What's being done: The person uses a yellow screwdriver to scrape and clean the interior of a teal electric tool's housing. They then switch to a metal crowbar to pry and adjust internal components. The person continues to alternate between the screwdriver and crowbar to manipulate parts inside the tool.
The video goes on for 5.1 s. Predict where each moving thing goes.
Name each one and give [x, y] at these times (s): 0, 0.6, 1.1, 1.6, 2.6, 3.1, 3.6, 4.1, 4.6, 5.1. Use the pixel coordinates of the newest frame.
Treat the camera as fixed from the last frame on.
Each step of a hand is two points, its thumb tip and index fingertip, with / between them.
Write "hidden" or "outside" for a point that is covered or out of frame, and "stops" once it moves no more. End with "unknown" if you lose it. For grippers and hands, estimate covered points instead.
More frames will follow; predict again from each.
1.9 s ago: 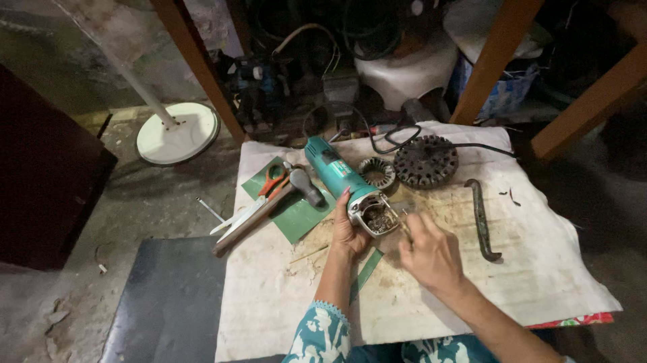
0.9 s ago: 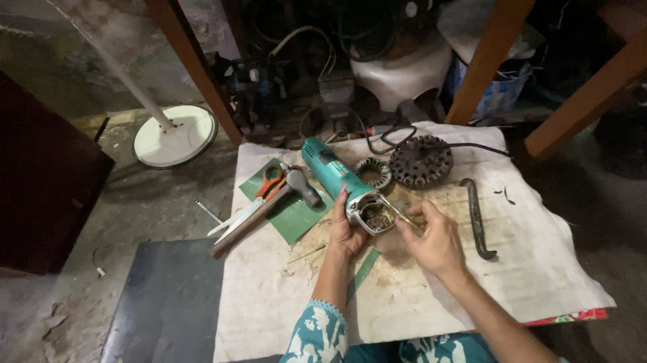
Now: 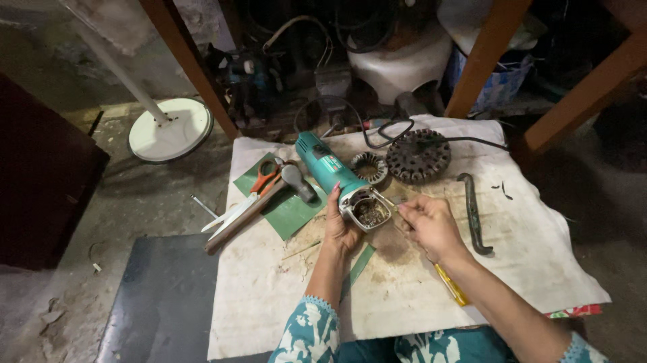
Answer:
right hand: [402, 206]/[399, 211] [407, 229]/[410, 212] [410, 225]/[401, 204] [397, 217]/[399, 219] [399, 222]/[400, 212] stops

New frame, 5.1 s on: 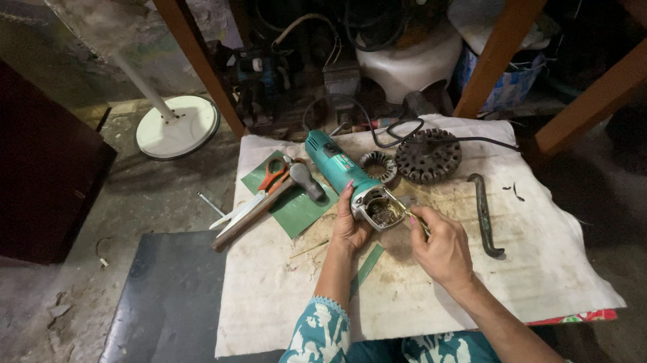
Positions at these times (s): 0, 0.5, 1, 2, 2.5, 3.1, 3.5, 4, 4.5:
right hand: [414, 219]/[413, 210] [414, 217]/[413, 208] [414, 216]/[413, 206] [411, 221]/[412, 211] [417, 229]/[411, 206] [412, 205]/[411, 207] [431, 220]/[422, 198] [409, 210]/[421, 212] [411, 205]/[409, 207]

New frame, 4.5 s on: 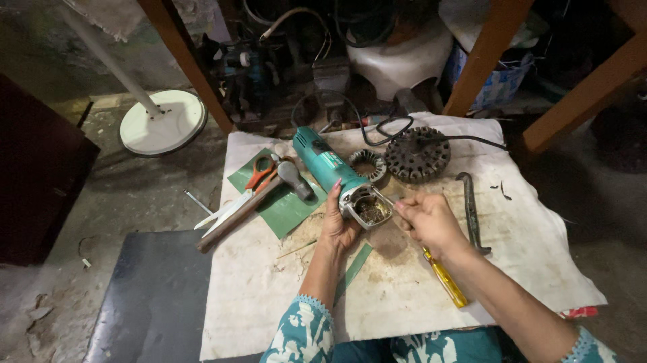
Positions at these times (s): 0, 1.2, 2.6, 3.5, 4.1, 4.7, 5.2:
small slim screwdriver: [392, 205] [377, 227] [373, 224] stops
right hand: [398, 205]/[396, 206] [377, 234]/[378, 218] stops

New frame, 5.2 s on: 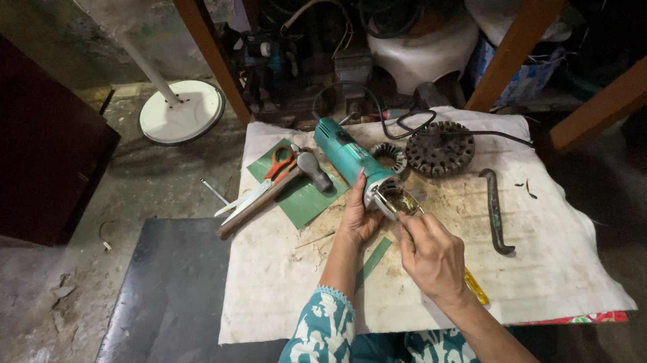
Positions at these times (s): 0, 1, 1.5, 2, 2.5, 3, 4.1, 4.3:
small slim screwdriver: [396, 214] [388, 214] [396, 216] [395, 213] [394, 212] [395, 210] [389, 214] [430, 215]
right hand: [403, 230]/[400, 214] [391, 232]/[392, 219] [406, 216]/[405, 215] [404, 226]/[407, 214] [401, 213]/[399, 219] [401, 227]/[404, 210] [396, 219]/[398, 219] [428, 219]/[430, 216]

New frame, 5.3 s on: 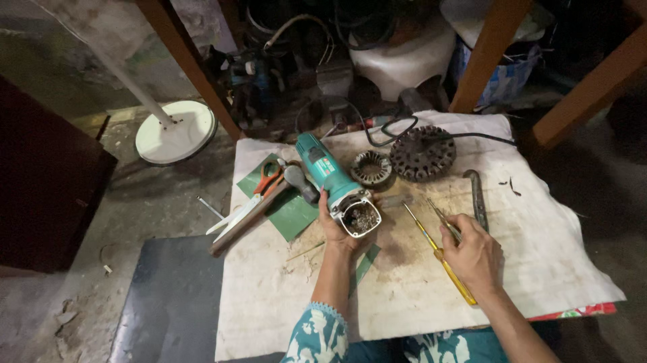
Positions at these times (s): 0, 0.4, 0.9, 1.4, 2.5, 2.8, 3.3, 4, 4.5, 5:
teal angle grinder: [336, 183] [338, 182] [349, 177] [348, 177] stops
small slim screwdriver: [446, 221] [431, 223] [446, 215] [391, 227] [387, 226] [387, 226] [388, 226] [384, 220] stops
left hand: [319, 189]/[362, 186] [322, 185]/[369, 186] [346, 183]/[363, 178] stops
right hand: [443, 227]/[451, 221] [435, 231]/[444, 223] [441, 222]/[450, 222] [393, 235]/[393, 220] [390, 235]/[391, 220] [388, 235]/[391, 221] [390, 235]/[391, 222] [400, 239]/[390, 215] [381, 233]/[386, 227] [384, 222]/[388, 226]

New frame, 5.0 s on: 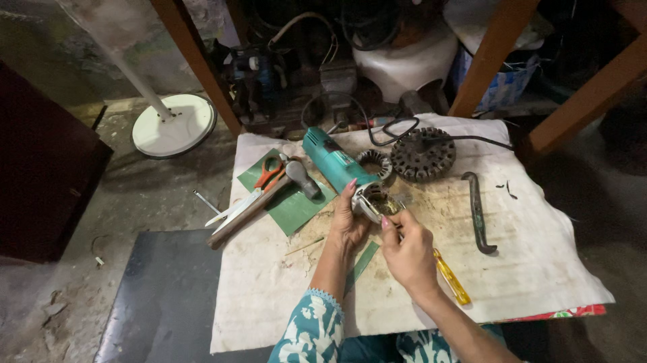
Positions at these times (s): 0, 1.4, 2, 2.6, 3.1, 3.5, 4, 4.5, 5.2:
small slim screwdriver: [384, 219] [397, 216] [397, 215] [397, 217] [398, 217] [397, 217] [397, 217] [396, 212] [396, 208]
left hand: [351, 182]/[368, 184] [325, 186]/[358, 187] [328, 184]/[358, 183] [328, 185]/[361, 182] [330, 185]/[361, 184] [329, 185]/[364, 184] [330, 185]/[360, 182] [337, 183]/[365, 183] [342, 182]/[368, 183]
right hand: [385, 220]/[388, 225] [397, 222]/[403, 219] [400, 222]/[404, 218] [399, 222]/[401, 218] [400, 222]/[402, 220] [398, 221]/[401, 218] [399, 223]/[402, 222] [400, 229]/[398, 215] [401, 220]/[405, 220]

